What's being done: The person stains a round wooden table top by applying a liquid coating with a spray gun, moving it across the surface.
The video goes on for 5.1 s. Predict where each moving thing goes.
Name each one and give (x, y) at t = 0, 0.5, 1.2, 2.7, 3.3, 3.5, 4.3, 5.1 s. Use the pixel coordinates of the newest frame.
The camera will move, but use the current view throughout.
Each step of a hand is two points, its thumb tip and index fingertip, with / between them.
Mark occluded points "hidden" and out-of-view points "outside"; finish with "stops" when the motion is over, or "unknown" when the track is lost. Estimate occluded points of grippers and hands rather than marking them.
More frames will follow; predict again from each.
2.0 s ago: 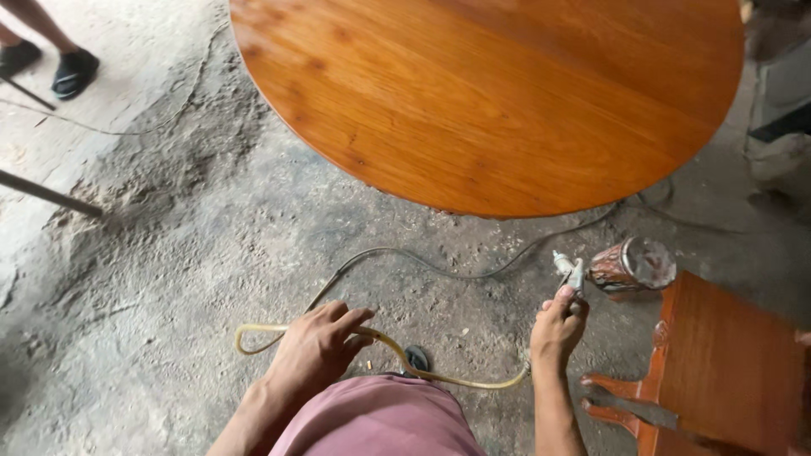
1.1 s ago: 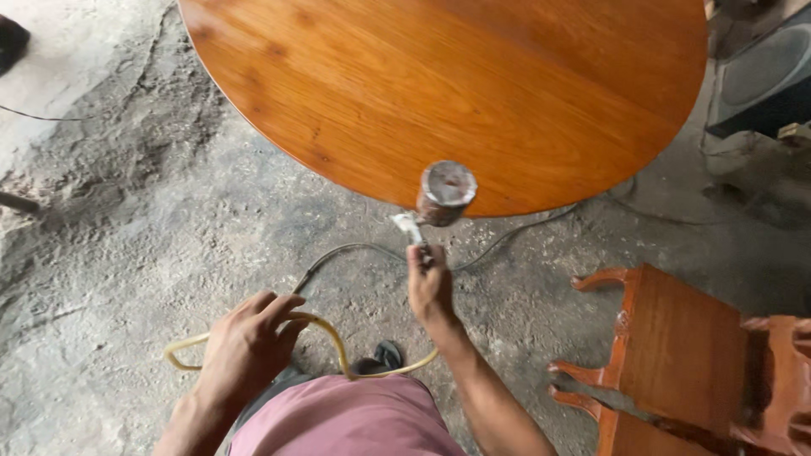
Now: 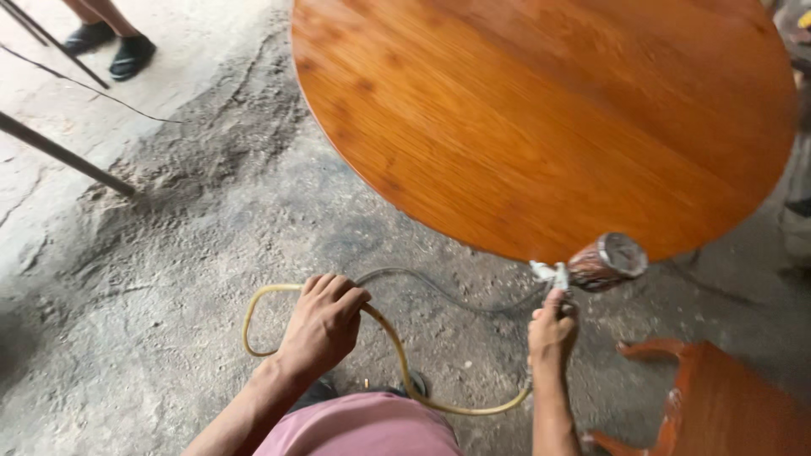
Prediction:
spray gun with metal cup: (577, 274) (409, 173) (382, 117) (350, 102) (511, 228) (590, 259) (422, 108) (468, 148)
yellow air hose: (384, 324) (209, 264) (157, 189) (261, 74) (331, 139) (351, 165) (278, 58) (335, 97)
left hand: (357, 309)/(366, 299) (193, 240)/(193, 231) (141, 188)/(134, 178) (265, 57)/(270, 56) (322, 122)/(331, 121) (333, 151)/(336, 150) (246, 29)/(247, 38) (316, 74)/(315, 71)
right hand: (560, 292)/(547, 305) (395, 185)/(392, 211) (364, 134)/(359, 141) (316, 112)/(326, 129) (482, 224)/(477, 241) (560, 248)/(563, 256) (402, 114)/(392, 130) (442, 153)/(440, 177)

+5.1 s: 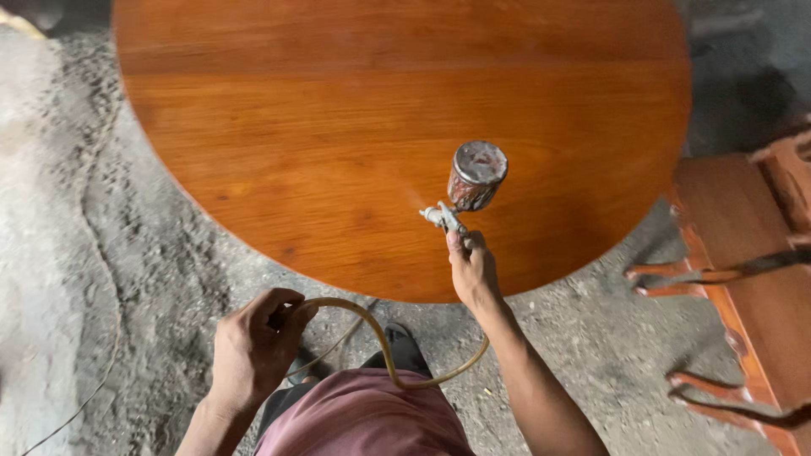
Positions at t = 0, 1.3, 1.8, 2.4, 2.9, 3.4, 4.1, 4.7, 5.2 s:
spray gun with metal cup: (461, 205) (547, 164) (310, 158) (396, 158) (566, 148) (719, 150) (658, 230) (721, 192) (747, 174)
yellow air hose: (348, 307) (366, 288) (236, 303) (325, 281) (434, 271) (492, 286) (462, 327) (477, 334) (477, 334)
left hand: (309, 309)/(297, 304) (323, 287)/(315, 276) (100, 325)/(86, 314) (249, 282)/(238, 271) (420, 259)/(405, 248) (492, 275)/(480, 268) (461, 286)/(442, 302) (482, 189)/(446, 171) (548, 186)/(524, 165)
right hand: (450, 233)/(459, 248) (543, 175)/(538, 203) (308, 175)/(318, 203) (394, 181)/(408, 193) (561, 169)/(557, 188) (700, 158)/(690, 176) (658, 269)/(627, 279) (756, 227)/(716, 230) (789, 205)/(744, 204)

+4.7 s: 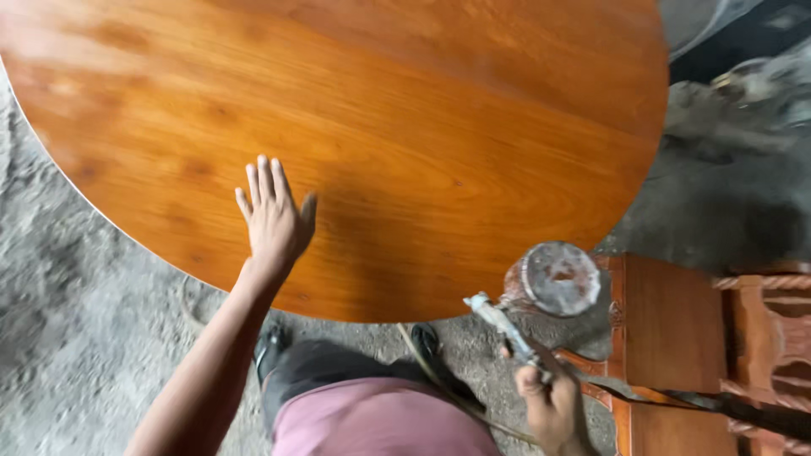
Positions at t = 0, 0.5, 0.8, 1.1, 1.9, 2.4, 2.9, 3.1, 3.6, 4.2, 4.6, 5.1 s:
spray gun with metal cup: (526, 310) (599, 301) (579, 280) (579, 278) (615, 314) (512, 400) (447, 426) (436, 408) (361, 424) (170, 410) (106, 390) (416, 283)
yellow air hose: (412, 345) (412, 345) (412, 345) (412, 345) (412, 345) (412, 345) (412, 345) (412, 345) (412, 345) (412, 345) (412, 345) (299, 404)
left hand: (315, 198)/(277, 161) (412, 224)/(399, 192) (419, 206)/(392, 178) (404, 200)/(403, 176) (513, 318)/(525, 321) (405, 425)/(430, 394) outside outside (278, 446)/(277, 438) (267, 455)/(263, 444) (250, 409)/(261, 404) (262, 423)/(251, 419)
right hand: (526, 365)/(507, 347) (610, 353)/(586, 330) (589, 328)/(562, 322) (595, 330)/(564, 316) (646, 386)/(570, 326) outside/(474, 408) outside/(430, 444) outside/(422, 429) outside/(357, 430) outside/(202, 415) outside/(150, 410) (429, 343)/(399, 299)

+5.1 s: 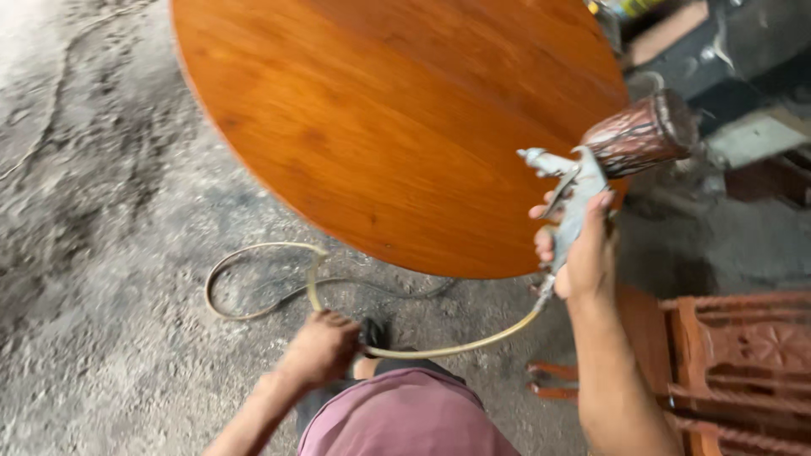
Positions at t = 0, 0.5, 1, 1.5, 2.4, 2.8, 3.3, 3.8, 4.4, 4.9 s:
spray gun with metal cup: (596, 165) (547, 175) (477, 142) (425, 87) outside (435, 57) (554, 140) (626, 221) (410, 98) (409, 153)
yellow air hose: (374, 351) (342, 268) (311, 221) (239, 174) (195, 144) (305, 182) (382, 233) (427, 261) (247, 191) (300, 254)
left hand: (359, 348)/(350, 342) (328, 236)/(321, 231) (295, 155)/(292, 145) (194, 89)/(187, 71) (106, 45)/(99, 29) (271, 110)/(269, 99) (372, 183)/(365, 185) (420, 218)/(411, 220) (211, 117)/(206, 103) (282, 195)/(280, 182)
right hand: (615, 195)/(555, 197) (543, 182)/(526, 205) (465, 156)/(457, 185) (416, 96)/(407, 119) outside/(310, 15) (431, 62)/(426, 90) (546, 145)/(535, 165) (612, 217)/(598, 237) (404, 110)/(393, 135) (399, 173)/(397, 196)

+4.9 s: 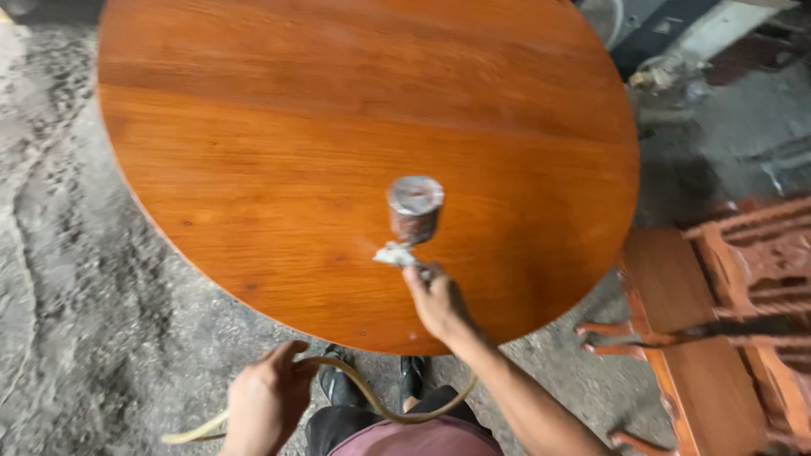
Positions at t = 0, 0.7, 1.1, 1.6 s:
spray gun with metal cup: (409, 237) (623, 356) (739, 364) (786, 270)
yellow air hose: (345, 367) (536, 408) (623, 411) (683, 317)
left hand: (313, 361)/(305, 348) (524, 403)/(520, 387) (615, 405)/(611, 392) (673, 314)/(666, 308)
right hand: (411, 268)/(416, 283) (635, 407)/(615, 391) (749, 409)/(714, 401) (791, 301)/(762, 305)

